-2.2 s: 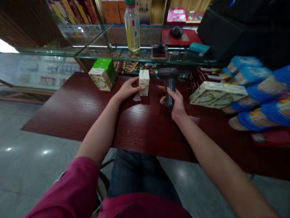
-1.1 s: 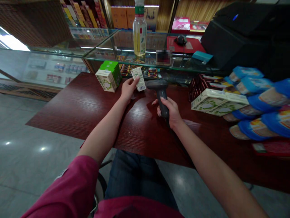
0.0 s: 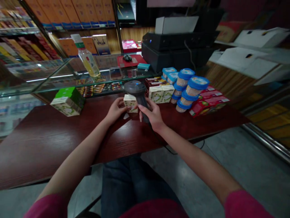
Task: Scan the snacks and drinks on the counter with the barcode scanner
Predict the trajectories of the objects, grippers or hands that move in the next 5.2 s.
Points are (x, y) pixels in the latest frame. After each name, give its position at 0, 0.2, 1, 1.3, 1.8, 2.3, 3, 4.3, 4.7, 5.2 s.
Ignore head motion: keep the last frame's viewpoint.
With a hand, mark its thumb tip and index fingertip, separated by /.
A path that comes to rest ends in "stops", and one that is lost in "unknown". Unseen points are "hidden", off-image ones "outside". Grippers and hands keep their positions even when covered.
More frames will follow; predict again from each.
black handheld barcode scanner: (139, 97) (159, 100) (167, 104) (146, 102) (117, 101) (126, 96) (124, 97) (117, 103) (127, 96) (127, 97)
white drink carton: (130, 104) (150, 106) (166, 100) (171, 98) stops
white drink carton: (65, 107) (65, 107) (65, 107) (65, 107) (62, 107) (102, 95) (104, 101) (101, 95) (104, 106) (108, 106)
left hand: (130, 107)/(126, 100) (151, 110)/(147, 104) unknown
right hand: (137, 104)/(139, 102) (157, 109)/(158, 106) (165, 112)/(165, 111) (144, 110)/(146, 108) (113, 109)/(116, 104) (122, 104)/(125, 101) (122, 104)/(124, 102) (114, 109)/(118, 108) (123, 101)/(127, 101) (123, 101)/(127, 101)

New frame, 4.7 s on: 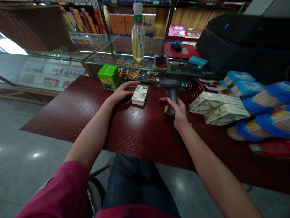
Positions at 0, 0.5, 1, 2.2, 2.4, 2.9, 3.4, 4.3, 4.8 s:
black handheld barcode scanner: (172, 93) (171, 95) (172, 94) (235, 125) (254, 128) (206, 114) (154, 94) (152, 100) (154, 100)
white drink carton: (140, 95) (145, 97) (145, 91) (203, 113) (211, 113) stops
green drink carton: (107, 79) (107, 79) (107, 79) (107, 79) (107, 79) (107, 79) (107, 80) (122, 86) (123, 88)
left hand: (136, 93)/(139, 84) (138, 112)/(145, 91) (142, 85)/(141, 92) (189, 115)/(193, 101) (194, 114)/(197, 98) (162, 104)/(166, 93) (110, 85)/(102, 79) (120, 88)/(119, 85) (121, 89)/(119, 87)
right hand: (166, 98)/(168, 98) (165, 98)/(167, 99) (166, 98)/(168, 99) (218, 134)/(223, 129) (233, 138)/(237, 133) (191, 127)/(199, 118) (150, 102)/(152, 99) (151, 106)/(150, 107) (151, 105)/(151, 108)

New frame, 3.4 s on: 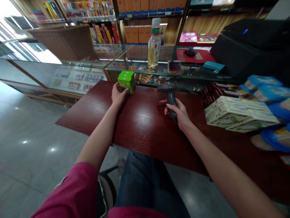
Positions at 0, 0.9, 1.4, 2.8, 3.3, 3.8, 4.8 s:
black handheld barcode scanner: (170, 97) (169, 103) (171, 103) (213, 91) (241, 88) (219, 97) (184, 108)
green drink carton: (126, 84) (139, 89) (140, 91) (196, 84) (201, 84) stops
green drink carton: (126, 75) (126, 75) (126, 75) (126, 75) (126, 75) (127, 82) (153, 94)
left hand: (127, 89)/(120, 83) (138, 91)/(136, 88) (138, 92)/(136, 90) (193, 90)/(190, 85) (143, 86)/(139, 78) (129, 85)/(121, 80) (154, 95)/(149, 88)
right hand: (167, 104)/(168, 102) (168, 108)/(166, 109) (168, 107)/(167, 110) (201, 97)/(209, 93) (213, 97)/(224, 93) (208, 106)/(210, 103) (188, 110)/(181, 112)

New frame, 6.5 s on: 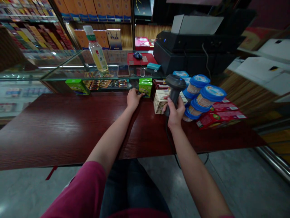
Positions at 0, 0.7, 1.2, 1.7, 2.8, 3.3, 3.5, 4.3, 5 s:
black handheld barcode scanner: (174, 91) (161, 97) (113, 101) (115, 101) (123, 96) (172, 77) (175, 82) (170, 92) (188, 119)
green drink carton: (77, 87) (77, 87) (78, 87) (83, 89) (97, 94) (138, 98) (143, 94) (145, 92) (145, 92)
left hand: (143, 94)/(139, 93) (117, 97)/(118, 92) (87, 95)/(71, 90) (90, 92)/(80, 86) (102, 98)/(98, 93) (139, 101)/(134, 95) (143, 98)/(137, 91) (137, 96)/(132, 91) (161, 111)/(154, 102)
right hand: (168, 98)/(168, 94) (155, 106)/(157, 104) (112, 102)/(114, 104) (117, 101)/(114, 105) (121, 95)/(123, 100) (166, 84)/(167, 86) (170, 90)/(170, 90) (166, 101)/(166, 100) (175, 126)/(181, 123)

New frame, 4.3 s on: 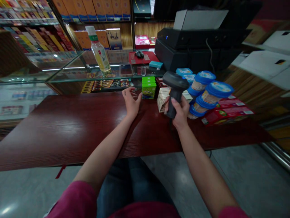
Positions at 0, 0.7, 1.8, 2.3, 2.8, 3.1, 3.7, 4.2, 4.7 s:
black handheld barcode scanner: (175, 90) (195, 116) (141, 97) (137, 103) (132, 108) (132, 108) (136, 106) (137, 104) (136, 102)
white drink carton: (163, 102) (167, 104) (118, 96) (115, 98) (112, 96) (112, 97) (112, 100) (108, 98) (74, 95)
left hand: (141, 95)/(135, 90) (165, 109)/(158, 100) (118, 101)/(114, 96) (118, 103)/(111, 92) (112, 94)/(113, 95) (112, 95)/(112, 93) (115, 106)/(107, 93) (119, 104)/(103, 91) (81, 98)/(67, 92)
right hand: (171, 99)/(171, 98) (181, 124)/(188, 121) (137, 104)/(142, 104) (134, 107)/(138, 107) (130, 114)/(133, 113) (130, 113)/(134, 113) (134, 108)/(137, 110) (136, 107)/(137, 108) (135, 108)/(131, 106)

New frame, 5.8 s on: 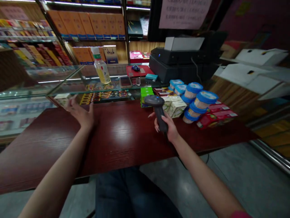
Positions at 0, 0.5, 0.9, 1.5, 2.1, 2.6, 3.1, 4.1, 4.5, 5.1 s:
black handheld barcode scanner: (157, 109) (192, 125) (179, 119) (128, 111) (126, 113) (129, 111) (124, 116) (129, 113) stops
white drink carton: (168, 104) (161, 104) (159, 107) (104, 103) (94, 104) (109, 106) (105, 104) (103, 106) (82, 108) (63, 106)
left hand: (94, 104)/(77, 96) (161, 110)/(156, 104) (158, 111)/(156, 106) (101, 103)/(104, 102) (97, 102)/(92, 101) (108, 108)/(105, 103) (106, 105)/(104, 103) (112, 107)/(94, 98) (90, 110)/(73, 104) (71, 111)/(51, 105)
right hand: (160, 115)/(155, 113) (194, 132)/(187, 127) (181, 125)/(174, 124) (130, 114)/(128, 116) (126, 115)/(126, 119) (129, 114)/(130, 116) (124, 121)/(125, 120) (128, 115)/(128, 117) stops

